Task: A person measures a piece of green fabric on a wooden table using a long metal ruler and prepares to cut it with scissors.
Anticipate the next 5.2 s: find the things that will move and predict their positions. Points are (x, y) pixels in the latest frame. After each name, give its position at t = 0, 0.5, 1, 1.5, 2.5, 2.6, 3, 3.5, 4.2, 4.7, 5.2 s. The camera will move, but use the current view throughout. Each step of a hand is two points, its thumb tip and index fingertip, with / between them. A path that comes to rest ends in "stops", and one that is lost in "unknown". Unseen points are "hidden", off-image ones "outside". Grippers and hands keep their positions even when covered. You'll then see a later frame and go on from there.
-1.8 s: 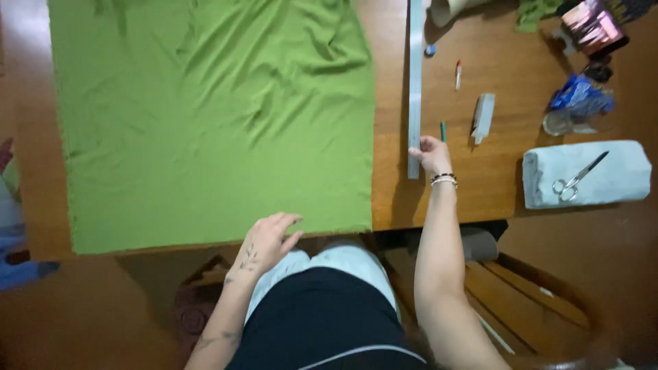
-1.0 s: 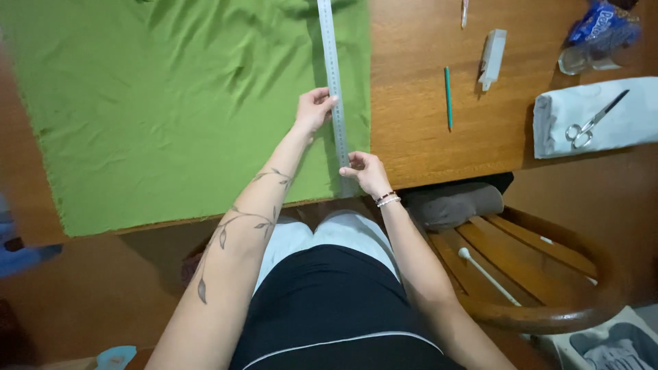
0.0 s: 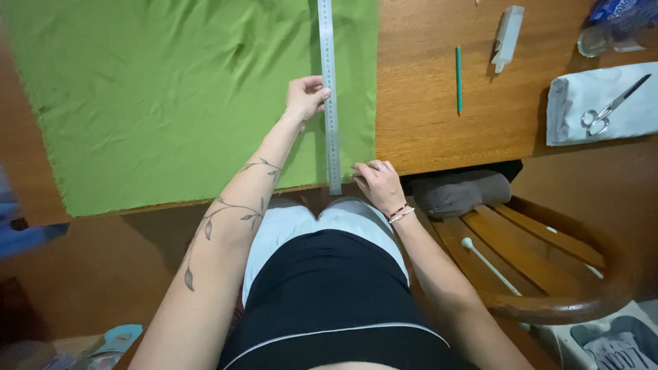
long metal ruler: (329, 74) (330, 76) (333, 74) (340, 72) (343, 71) (342, 73) (344, 76) (343, 79) stops
left hand: (331, 89)/(325, 79) (332, 91)/(326, 82) (334, 88)/(330, 79) (341, 86)/(336, 76) (345, 84)/(342, 75) (345, 86)/(340, 76) (342, 90)/(340, 73) (334, 86)/(330, 72) (323, 178)/(326, 171) (334, 186)/(333, 180) (329, 180)/(332, 177)
right hand: (358, 177)/(355, 170) (358, 177)/(358, 169) (356, 178)/(356, 175) (372, 167)/(368, 160) (373, 165)/(371, 160) (371, 164)/(371, 159) (372, 165)/(370, 160) (361, 154)/(358, 150) (362, 139)/(361, 133) (349, 98)/(352, 89) (333, 87)/(342, 74)

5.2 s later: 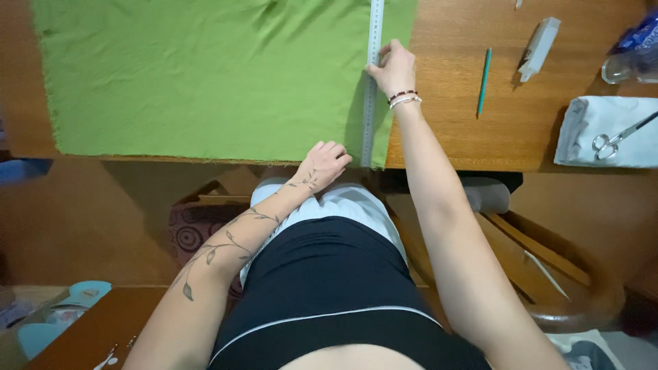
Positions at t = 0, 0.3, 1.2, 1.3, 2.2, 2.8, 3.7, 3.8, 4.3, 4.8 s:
large green fabric sheet: (222, 66) (222, 66) (222, 66) (222, 66) (222, 66) (222, 66) (222, 66) (222, 66) (222, 66) (236, 65)
left hand: (344, 163)/(347, 160) (345, 164)/(346, 161) (349, 171)/(350, 159) (352, 169)/(353, 153) (344, 160)/(355, 149) (344, 160)/(355, 150) (346, 158)/(356, 148) (346, 158)/(356, 148) (315, 172)/(317, 160) (319, 157)/(315, 154)
right hand: (367, 68)/(378, 56) (368, 65)/(380, 51) (372, 61)/(379, 56) (372, 60)/(380, 55) (377, 56)/(377, 55) (371, 28)/(373, 28) (367, 36)/(381, 28) (371, 34)/(381, 28) (374, 169)/(377, 150) (382, 157)/(382, 153)

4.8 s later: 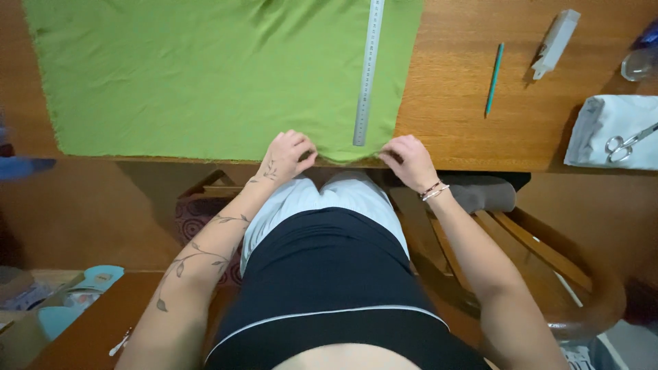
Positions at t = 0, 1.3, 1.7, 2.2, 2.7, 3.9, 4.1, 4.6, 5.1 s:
large green fabric sheet: (224, 66) (218, 51) (219, 49) (217, 44) (218, 34) (226, 65) (225, 63) (226, 61) (221, 54)
left hand: (317, 155)/(313, 153) (319, 121)/(317, 119) (325, 128)/(328, 123) (350, 172)/(357, 135) stops
right hand: (381, 156)/(382, 152) (362, 148)/(356, 135) (351, 159)/(354, 134) (354, 164)/(368, 134) (363, 166)/(378, 133) (394, 178)/(366, 146) (394, 178)/(365, 146) (388, 141)/(370, 116) (381, 136)/(370, 132)

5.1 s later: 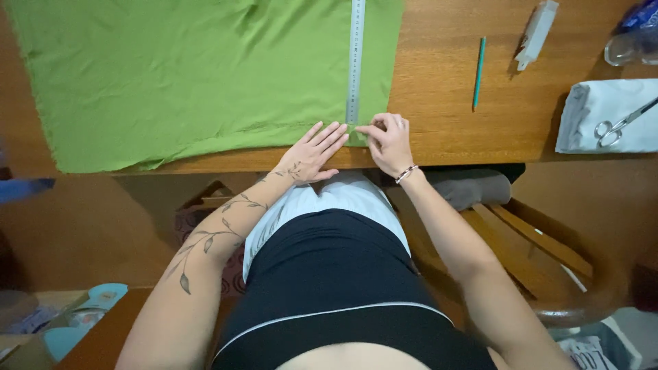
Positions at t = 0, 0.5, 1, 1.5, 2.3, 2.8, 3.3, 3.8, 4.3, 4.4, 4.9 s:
large green fabric sheet: (210, 64) (207, 60) (210, 59) (211, 57) (208, 51) (205, 46) (203, 48) (201, 52) (203, 52) (202, 53) (202, 66)
left hand: (339, 172)/(350, 136) (341, 171)/(350, 135) (341, 171)/(351, 135) (340, 170)/(351, 135) (339, 171)/(351, 136) (343, 157)/(350, 137) (328, 143)/(333, 128) (319, 142)/(318, 126) (317, 152)/(314, 139) (316, 162)/(315, 151) (310, 189)/(307, 181)
right hand: (371, 134)/(360, 131) (365, 137)/(356, 132) (371, 138)/(365, 134) (391, 138)/(384, 134) (394, 138)/(387, 133) (373, 149)/(375, 123) (371, 147)/(377, 124) (372, 148)/(375, 140) (380, 163)/(376, 156) (382, 163)/(376, 158) (388, 163)/(384, 156)

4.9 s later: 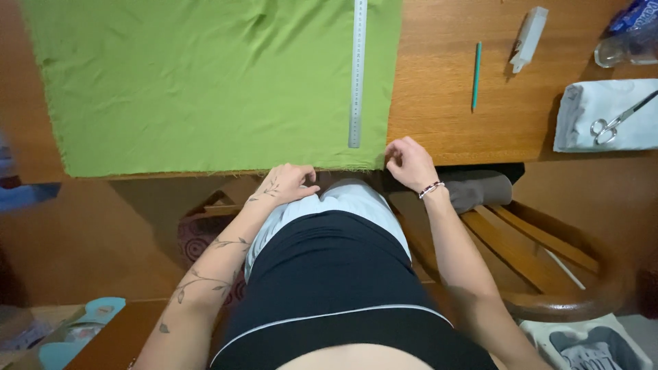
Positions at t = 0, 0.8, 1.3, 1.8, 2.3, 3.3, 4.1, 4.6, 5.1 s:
large green fabric sheet: (214, 72) (218, 84) (217, 82) (218, 84) (218, 84) (219, 87) (215, 82) stops
left hand: (316, 190)/(313, 183) (345, 172)/(345, 166) (345, 169)/(344, 167) (348, 171)/(346, 163) (351, 169)/(347, 167) (350, 178)/(345, 173) (334, 145)/(339, 123) (339, 149)/(337, 121) (337, 149)/(333, 121)
right hand: (391, 164)/(388, 157) (370, 172)/(372, 166) (366, 170)/(368, 168) (365, 173)/(371, 170) (366, 175)/(370, 172) (365, 177)/(369, 172) (342, 128)/(346, 98) (338, 125)/(344, 89) (338, 120)/(345, 84)

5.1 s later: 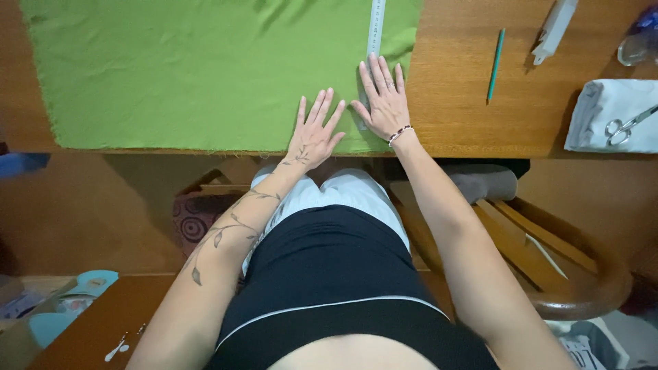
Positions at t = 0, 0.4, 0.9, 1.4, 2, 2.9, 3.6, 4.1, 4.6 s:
left hand: (346, 133)/(344, 102) (319, 128)/(309, 100) (293, 116)/(282, 92) (262, 130)/(249, 109) (302, 157)/(311, 136) (303, 156)/(315, 126) (73, 108)/(53, 88) (128, 138)/(101, 111) (48, 101)/(41, 80)
right hand: (349, 101)/(360, 63) (366, 61)/(379, 32) outside unknown

